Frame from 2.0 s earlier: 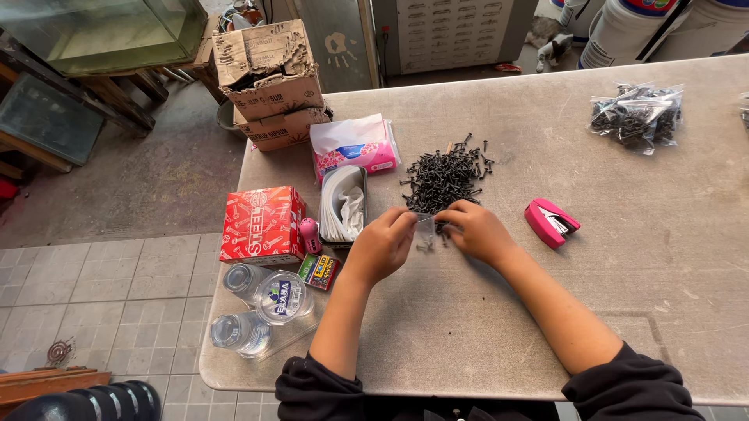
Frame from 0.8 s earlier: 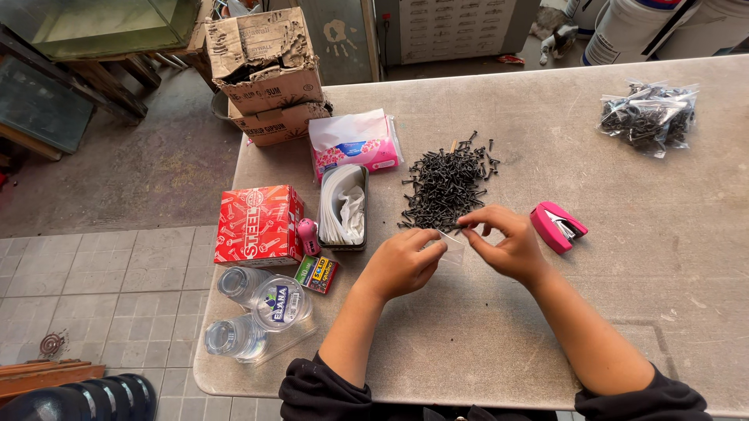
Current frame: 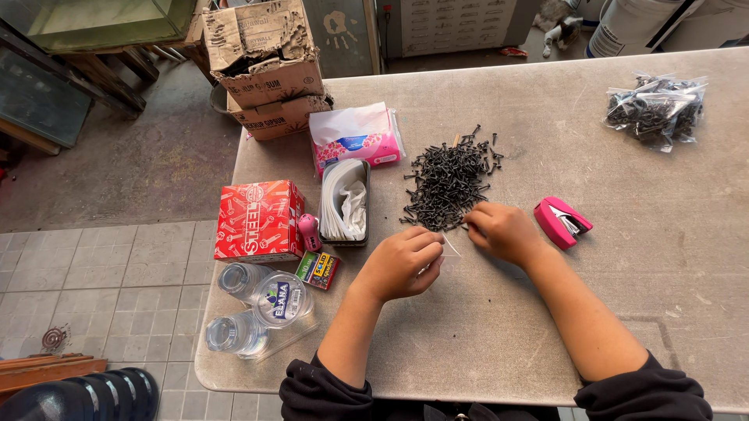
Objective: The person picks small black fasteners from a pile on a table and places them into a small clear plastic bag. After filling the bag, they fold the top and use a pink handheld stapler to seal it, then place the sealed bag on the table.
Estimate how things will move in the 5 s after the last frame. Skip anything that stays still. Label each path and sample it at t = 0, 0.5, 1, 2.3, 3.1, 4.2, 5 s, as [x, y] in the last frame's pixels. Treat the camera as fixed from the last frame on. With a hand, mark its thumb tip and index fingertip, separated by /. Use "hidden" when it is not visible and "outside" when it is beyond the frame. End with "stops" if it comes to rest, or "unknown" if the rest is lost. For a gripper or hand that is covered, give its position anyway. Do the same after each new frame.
small clear plastic bag: [445, 249] [456, 247] [452, 253] [456, 232] [447, 235] stops
left hand: [440, 257]/[434, 260] [444, 257]/[444, 256] [441, 261]/[449, 260] [449, 245]/[459, 241] [443, 246]/[451, 243] stops
right hand: [471, 223]/[470, 224] [473, 236]/[472, 232] [460, 250]/[456, 249] [468, 226]/[471, 219] [479, 218]/[481, 203] [480, 217]/[476, 209] [489, 209]/[483, 201]

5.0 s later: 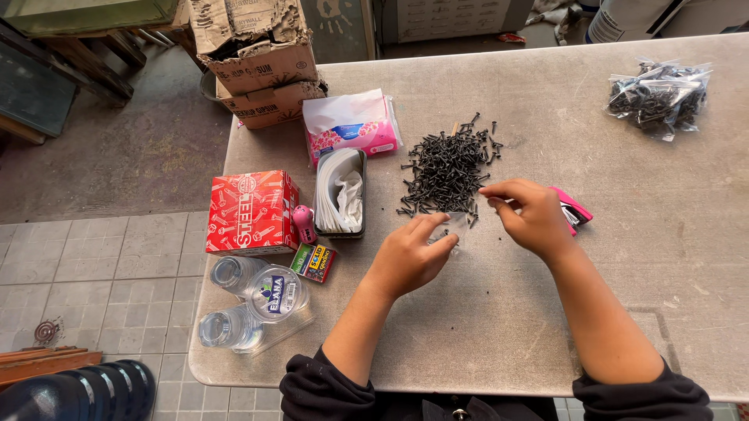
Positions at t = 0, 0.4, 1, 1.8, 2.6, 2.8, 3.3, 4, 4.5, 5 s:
right hand: [490, 200]/[483, 192] [482, 222]/[478, 212] [487, 209]/[485, 201] [483, 191]/[485, 181] [456, 230]/[455, 221] [463, 219]/[464, 211] [479, 199]/[474, 198] [465, 227]/[457, 230] [465, 215]/[467, 187] [481, 205]/[478, 198]

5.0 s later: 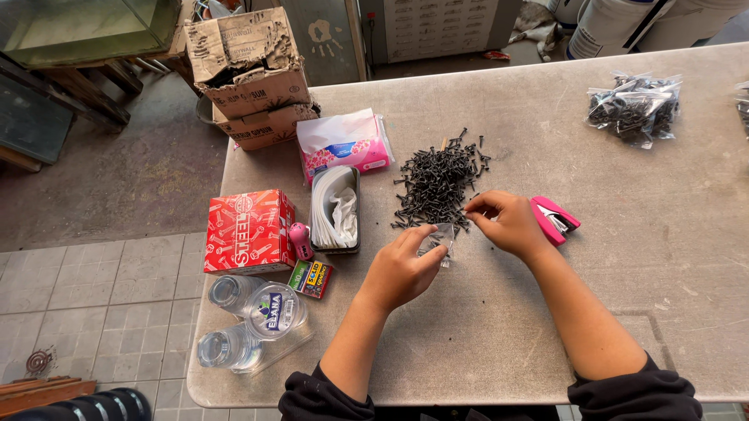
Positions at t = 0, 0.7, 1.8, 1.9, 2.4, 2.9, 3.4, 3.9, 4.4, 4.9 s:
right hand: [472, 216]/[468, 209] [476, 223]/[470, 210] [444, 240]/[444, 217] [441, 240]/[443, 217] [459, 243]/[461, 240] [462, 224]/[458, 220] [475, 218]/[470, 213] [472, 231]/[469, 227] [464, 224]/[462, 218] [470, 227]/[468, 223]

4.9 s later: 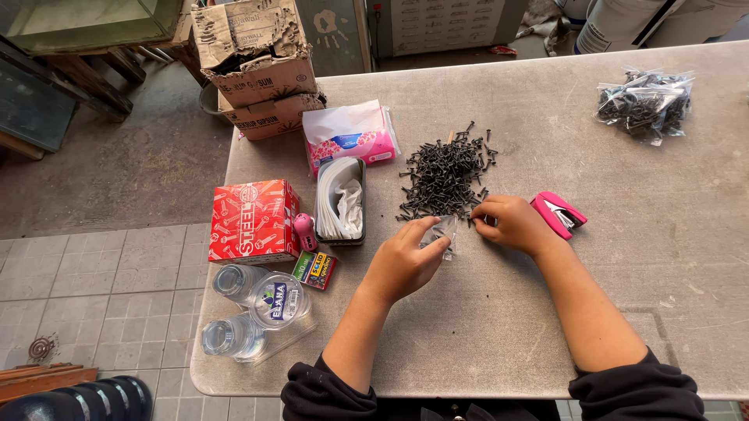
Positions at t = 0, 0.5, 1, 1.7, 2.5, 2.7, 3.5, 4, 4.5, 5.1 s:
right hand: [476, 221]/[474, 217] [481, 215]/[480, 205] [480, 233]/[474, 222] [467, 208]/[468, 198] [474, 221]/[469, 209] [471, 226]/[466, 214] [479, 215]/[473, 202] [482, 207]/[479, 193] [481, 218]/[475, 210] [460, 231]/[451, 228]

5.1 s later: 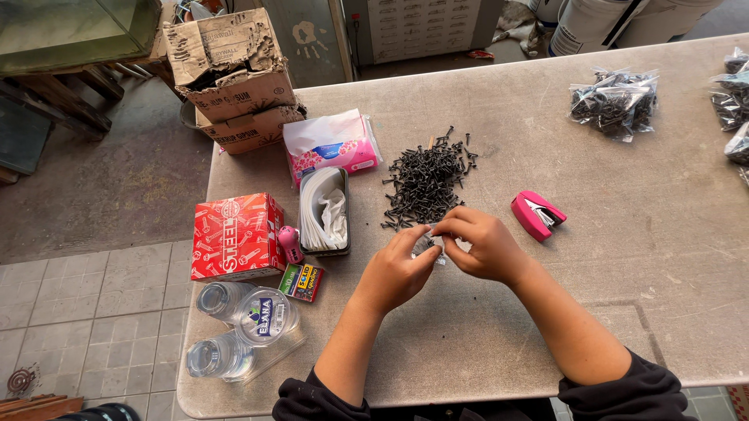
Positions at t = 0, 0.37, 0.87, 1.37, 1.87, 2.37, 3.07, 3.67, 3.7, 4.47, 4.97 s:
right hand: [443, 235]/[434, 233] [441, 239]/[432, 243] [459, 219]/[455, 218] [455, 210]/[459, 204] [465, 247]/[456, 211] [468, 231]/[466, 226] [450, 230]/[446, 221] [455, 227]/[451, 224] [455, 227]/[452, 223] [457, 215]/[456, 209] [451, 236]/[447, 228]

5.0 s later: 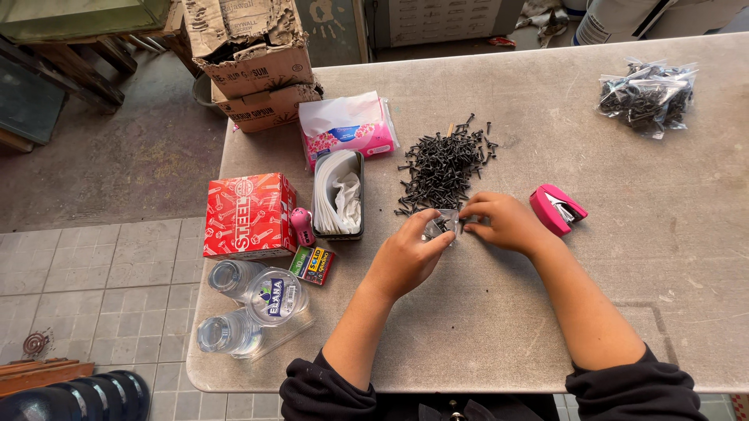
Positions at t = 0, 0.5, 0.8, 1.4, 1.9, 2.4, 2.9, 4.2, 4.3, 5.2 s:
right hand: [467, 227]/[463, 218] [462, 223]/[458, 221] [465, 220]/[460, 215] [467, 217]/[468, 195] [470, 217]/[469, 202] [480, 210]/[468, 202] [469, 208]/[469, 199] [470, 205]/[473, 202] [468, 212]/[469, 205] [482, 187]/[480, 175]

